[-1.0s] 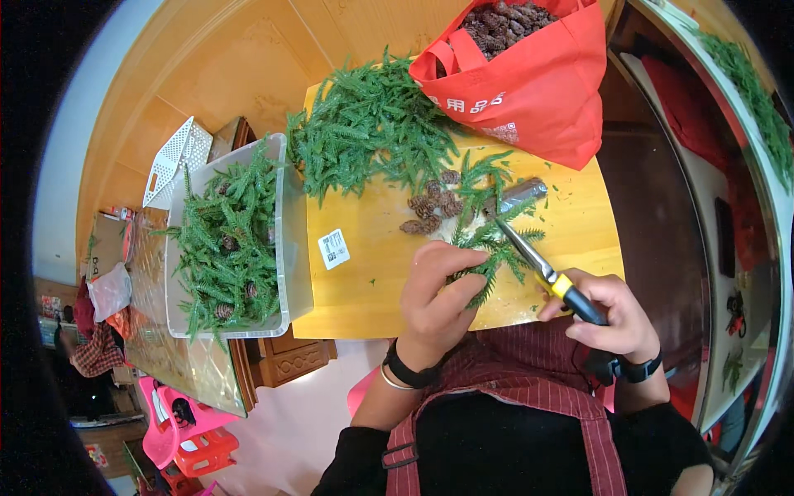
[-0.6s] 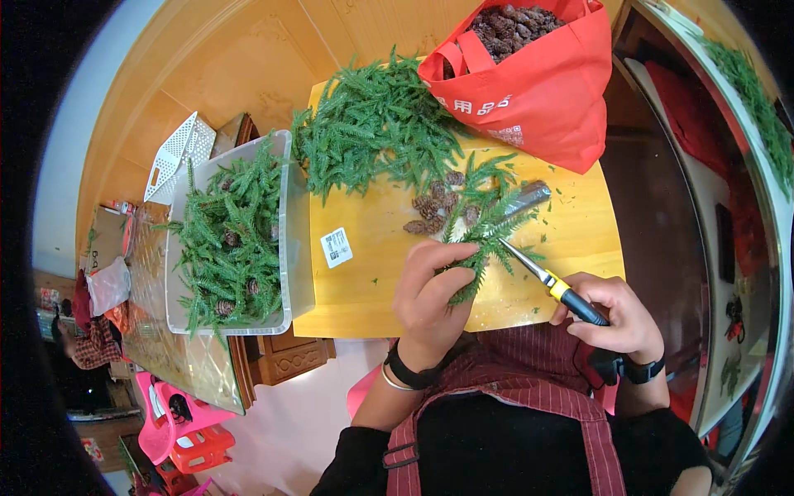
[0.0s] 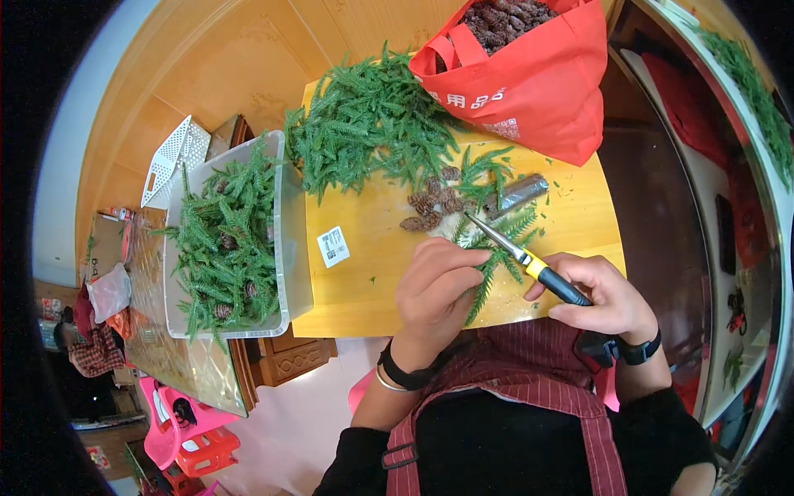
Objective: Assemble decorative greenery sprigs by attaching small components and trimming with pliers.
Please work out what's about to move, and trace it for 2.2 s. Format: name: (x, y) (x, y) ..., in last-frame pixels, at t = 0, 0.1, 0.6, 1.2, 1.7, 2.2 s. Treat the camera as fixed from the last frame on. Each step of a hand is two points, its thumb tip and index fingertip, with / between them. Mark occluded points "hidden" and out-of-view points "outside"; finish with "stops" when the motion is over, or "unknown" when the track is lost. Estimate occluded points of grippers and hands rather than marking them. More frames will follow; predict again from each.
pliers with yellow and black handles: (530, 262) (528, 263) (518, 267) (506, 269) (512, 253) (576, 193)
green artificial pine sprig: (496, 254) (494, 257) (483, 267) (472, 270) (472, 253) (461, 259)
left hand: (481, 273)/(474, 275) (478, 276)/(474, 275) (457, 278)/(461, 275) (453, 277)/(450, 274) (447, 270)/(450, 271) (436, 274)/(430, 282)
right hand: (556, 315)/(539, 296) (555, 313)/(539, 297) (552, 307)/(549, 299) (525, 304)/(536, 297) (529, 294)/(541, 291) (576, 245)/(569, 243)

